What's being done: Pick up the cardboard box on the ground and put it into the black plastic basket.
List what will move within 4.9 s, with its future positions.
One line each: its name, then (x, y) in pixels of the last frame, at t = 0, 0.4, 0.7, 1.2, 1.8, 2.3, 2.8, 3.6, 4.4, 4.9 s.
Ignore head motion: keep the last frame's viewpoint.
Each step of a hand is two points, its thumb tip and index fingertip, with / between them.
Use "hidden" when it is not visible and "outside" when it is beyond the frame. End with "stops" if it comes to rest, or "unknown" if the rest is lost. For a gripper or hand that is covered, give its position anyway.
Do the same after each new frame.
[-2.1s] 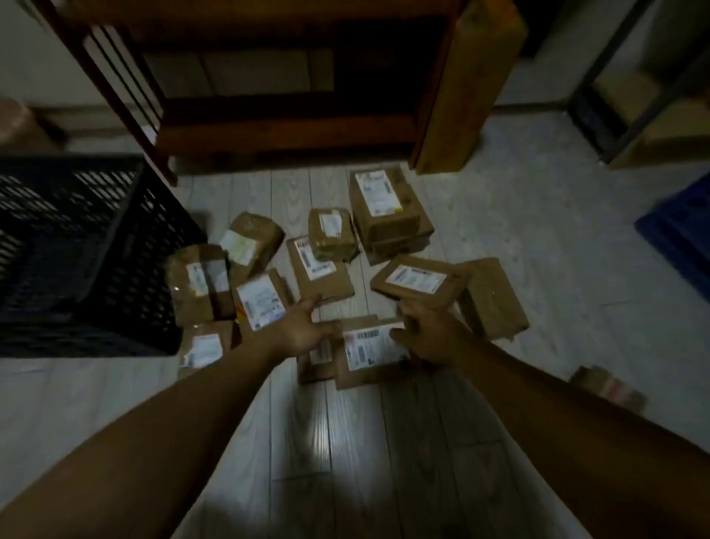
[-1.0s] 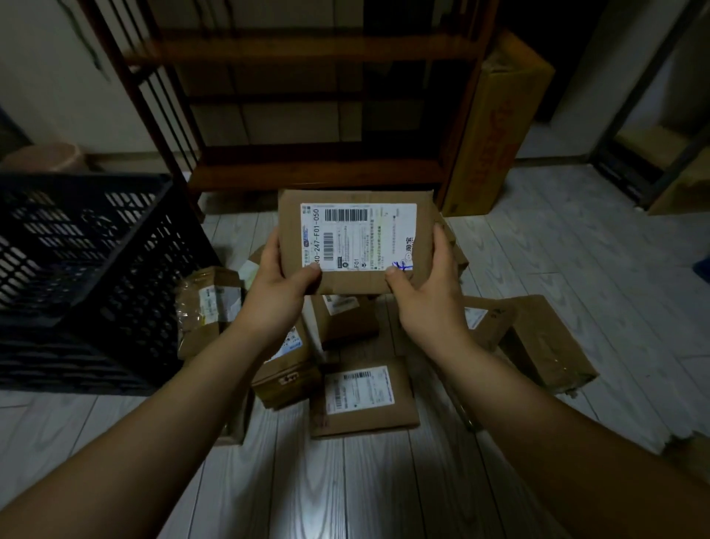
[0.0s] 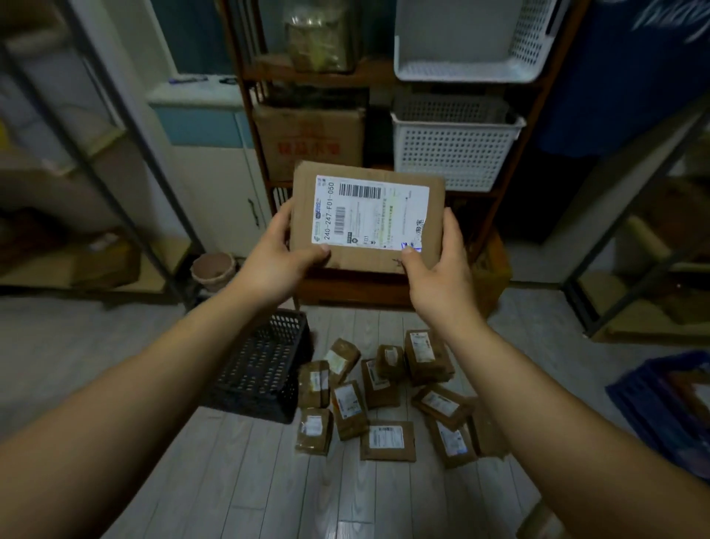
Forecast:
small cardboard box with white label and blue mark: (367, 218) (284, 166) (162, 136) (105, 112) (149, 154) (176, 242) (230, 331) stops
left hand: (331, 247)/(310, 191) (227, 204)/(192, 137) (89, 167)/(48, 97) (34, 128)/(8, 75) (107, 161)/(102, 129) (155, 243)/(156, 227) (215, 335)/(215, 321) (218, 343)/(219, 331) (167, 227)/(173, 211) (165, 225)/(193, 193)
right hand: (405, 243)/(446, 202) (330, 191)/(367, 136) (192, 159)/(234, 109) (119, 128)/(153, 86) (147, 164)/(179, 137) (176, 252)/(188, 228) (226, 340)/(241, 324) (230, 345)/(243, 334) (219, 242)/(250, 234) (223, 268)/(270, 251)

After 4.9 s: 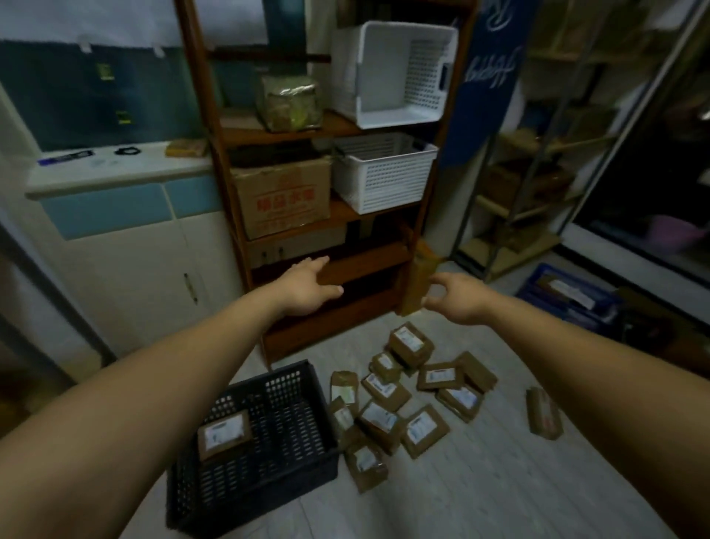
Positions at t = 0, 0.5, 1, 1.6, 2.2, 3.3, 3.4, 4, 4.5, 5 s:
flat cardboard box with white label: (423, 429) (423, 429) (423, 429) (423, 429) (424, 428) (435, 431) (432, 422) (428, 360) (430, 345) (420, 275)
left hand: (343, 284)/(327, 253) (515, 311)/(484, 280) (482, 314)/(454, 299) (445, 396)/(425, 389) (430, 439)/(419, 431) (432, 442)/(425, 438) (429, 436)/(419, 428) (418, 377)/(413, 367) (421, 363)/(406, 349) (410, 298)/(378, 279)
right hand: (418, 295)/(429, 272) (602, 323)/(598, 299) (551, 315)/(546, 302) (483, 370)/(477, 363) (443, 423)/(438, 413) (449, 424)/(450, 418) (447, 417)/(449, 408) (445, 361)/(450, 344) (449, 345)/(455, 326) (451, 267)/(456, 240)

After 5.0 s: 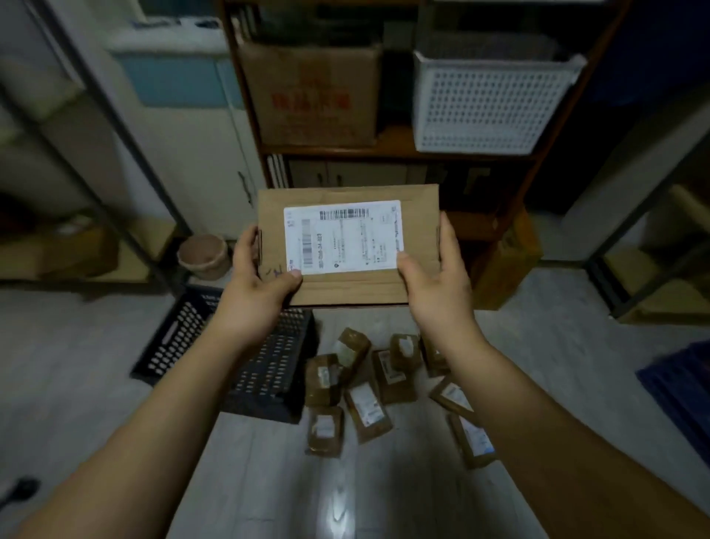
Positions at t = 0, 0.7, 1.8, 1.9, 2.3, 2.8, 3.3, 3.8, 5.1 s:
flat cardboard box with white label: (348, 243) (185, 116) (165, 214) (188, 238) (259, 326) (271, 341) stops
left hand: (297, 270)/(258, 220) (105, 133)/(61, 64) (136, 227)/(138, 195) (160, 258)/(162, 223) (239, 340)/(244, 327) (251, 354)/(258, 342) (226, 320)/(229, 303) (175, 219)/(185, 193) outside
right hand: (402, 250)/(444, 208) (244, 126)/(287, 92) (181, 242)/(217, 213) (203, 263)/(236, 242) (258, 338)/(278, 325) (280, 354)/(290, 339) (257, 319)/(263, 320) (238, 213)/(279, 203) outside

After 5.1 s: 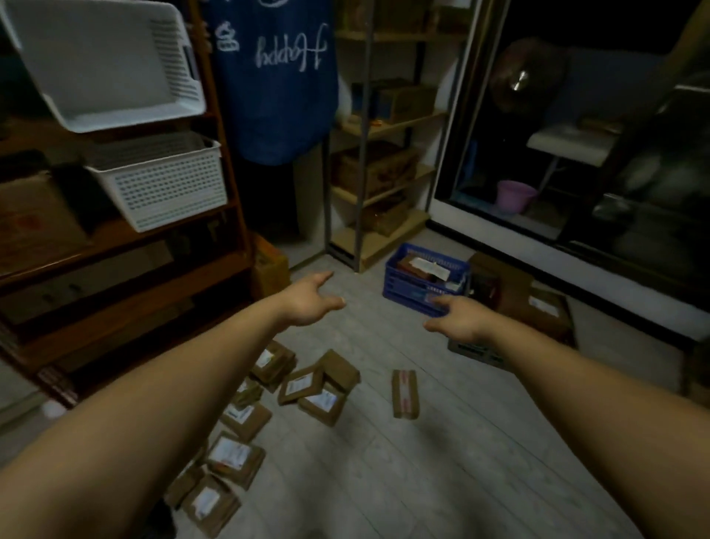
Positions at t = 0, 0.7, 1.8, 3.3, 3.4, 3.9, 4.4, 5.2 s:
cardboard box with red and white tape: (405, 393) (405, 393) (397, 384) (335, 161) (314, 158) (17, 247) outside outside
left hand: (347, 297)/(330, 267) (401, 275)/(385, 266) (403, 390)/(392, 384) (347, 169)/(302, 166) (320, 172)/(279, 168) outside outside outside
right hand: (419, 320)/(431, 298) (449, 286)/(453, 283) (408, 388)/(406, 380) (356, 144)/(369, 132) (342, 137)/(353, 122) (95, 223)/(105, 209) outside outside

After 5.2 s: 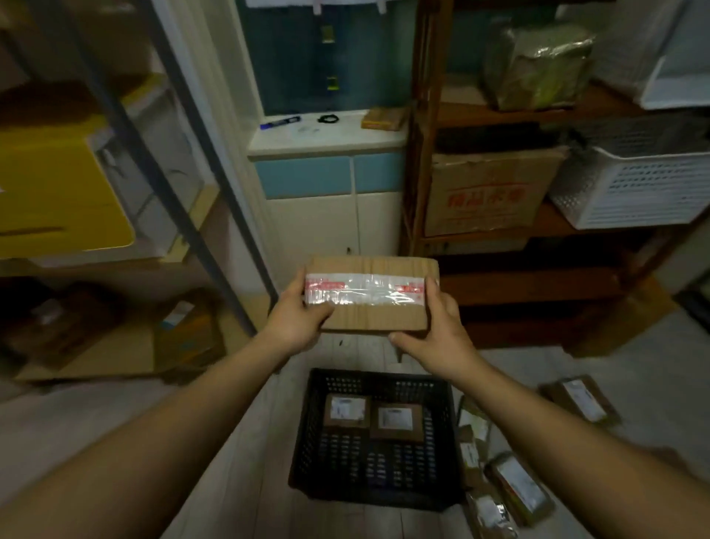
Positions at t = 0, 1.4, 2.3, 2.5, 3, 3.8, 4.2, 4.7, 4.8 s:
cardboard box with red and white tape: (369, 292) (395, 411) stops
left hand: (335, 300)/(326, 266) (379, 428)/(373, 404) (395, 382)/(376, 357) (420, 354)/(395, 319) outside/(673, 334) outside outside outside/(668, 386) (696, 401)/(662, 392)
right hand: (389, 333)/(429, 269) (403, 423)/(413, 402) (459, 367)/(471, 346) (502, 343)/(520, 319) outside outside outside outside outside

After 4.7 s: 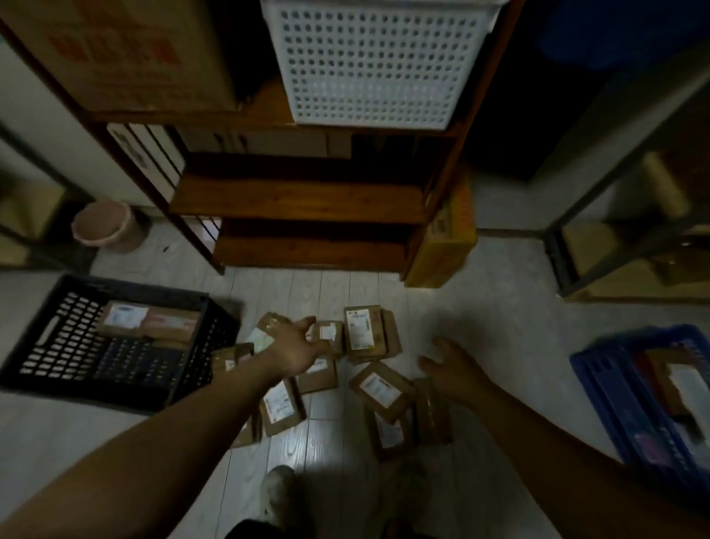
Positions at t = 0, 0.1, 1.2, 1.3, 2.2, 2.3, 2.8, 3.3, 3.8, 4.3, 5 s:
thick labeled cardboard box with handwriting: (364, 331) (364, 331) (360, 292) (360, 286) (329, 161) (308, 120) outside hidden outside outside (46, 333)
left hand: (331, 344)/(312, 328) (342, 347)/(333, 332) (350, 322)/(345, 303) (347, 318)/(340, 295) (282, 232)/(273, 167) (224, 209)/(214, 116) unknown
right hand: (415, 356)/(430, 337) (403, 346)/(411, 335) (363, 319)/(378, 302) (362, 318)/(377, 301) (339, 216)/(369, 155) (312, 189)/(358, 108) unknown

